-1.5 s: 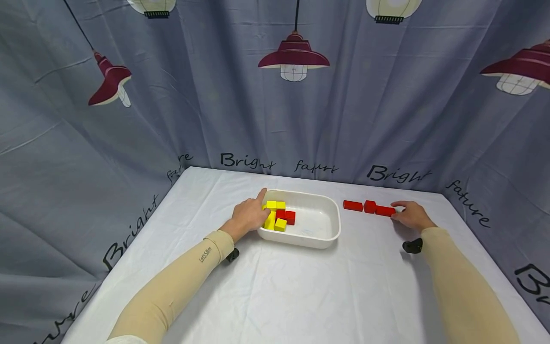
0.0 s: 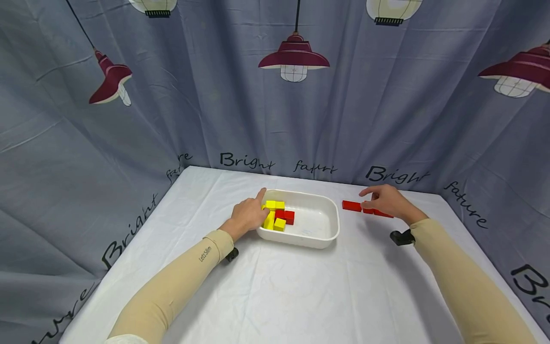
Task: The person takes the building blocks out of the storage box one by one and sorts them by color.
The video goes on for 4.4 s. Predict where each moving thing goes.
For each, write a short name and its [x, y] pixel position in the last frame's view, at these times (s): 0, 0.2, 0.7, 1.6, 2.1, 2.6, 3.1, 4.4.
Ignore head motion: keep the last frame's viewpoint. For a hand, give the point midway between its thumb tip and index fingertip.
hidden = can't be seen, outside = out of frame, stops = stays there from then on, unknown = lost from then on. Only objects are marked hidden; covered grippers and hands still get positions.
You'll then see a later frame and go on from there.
right hand: [367, 201] [361, 201] [345, 204] [317, 210] [306, 209] [300, 212] [298, 216] [305, 215]

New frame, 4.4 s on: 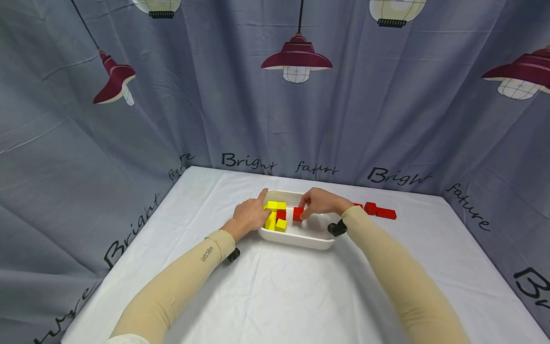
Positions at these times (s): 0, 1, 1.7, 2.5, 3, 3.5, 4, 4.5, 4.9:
red cube block: [298, 214] [332, 204] [350, 204] [371, 218] [376, 220] [379, 220] stops
right hand: [306, 216] [341, 205] [359, 206] [380, 218] [386, 222] [391, 221] [392, 219] [390, 216] [380, 212]

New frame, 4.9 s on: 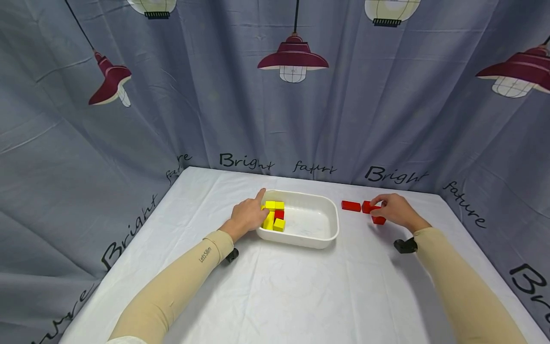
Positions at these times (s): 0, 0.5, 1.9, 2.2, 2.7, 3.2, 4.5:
right hand: [377, 210] [358, 204] [308, 202] [301, 206] [295, 211] [291, 214] [288, 217]

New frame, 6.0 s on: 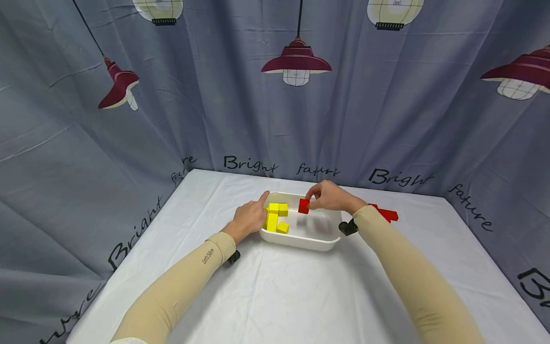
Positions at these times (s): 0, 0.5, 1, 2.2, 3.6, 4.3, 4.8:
red cube block: [304, 205] [326, 199] [346, 201] [361, 216] stops
right hand: [315, 205] [336, 199] [356, 201] [371, 214] [373, 215] [352, 207] [334, 206]

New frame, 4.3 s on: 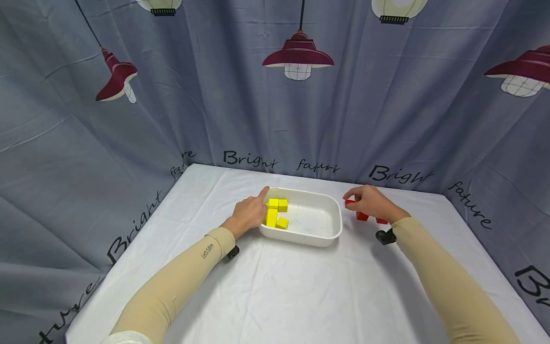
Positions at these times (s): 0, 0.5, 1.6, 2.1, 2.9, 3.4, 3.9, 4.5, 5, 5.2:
yellow cube block: [283, 205] [283, 205] [283, 205] [283, 205] [283, 206] [284, 207] [292, 204] [306, 198] [321, 199] [328, 201]
right hand: [352, 203] [334, 203] [299, 203] [295, 204] [292, 208] [294, 207] [302, 204] [317, 199] [333, 199] [340, 201]

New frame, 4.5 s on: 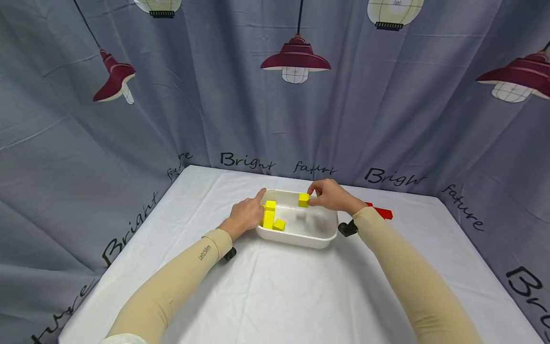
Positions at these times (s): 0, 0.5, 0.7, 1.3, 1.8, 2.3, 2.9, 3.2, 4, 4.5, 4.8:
yellow cube block: [303, 200] [318, 200] [324, 203] [343, 207] [351, 213] [350, 222] stops
right hand: [314, 201] [329, 201] [336, 203] [355, 209] [363, 213] [362, 222] [362, 225] [362, 224] [344, 213] [328, 210] [319, 210]

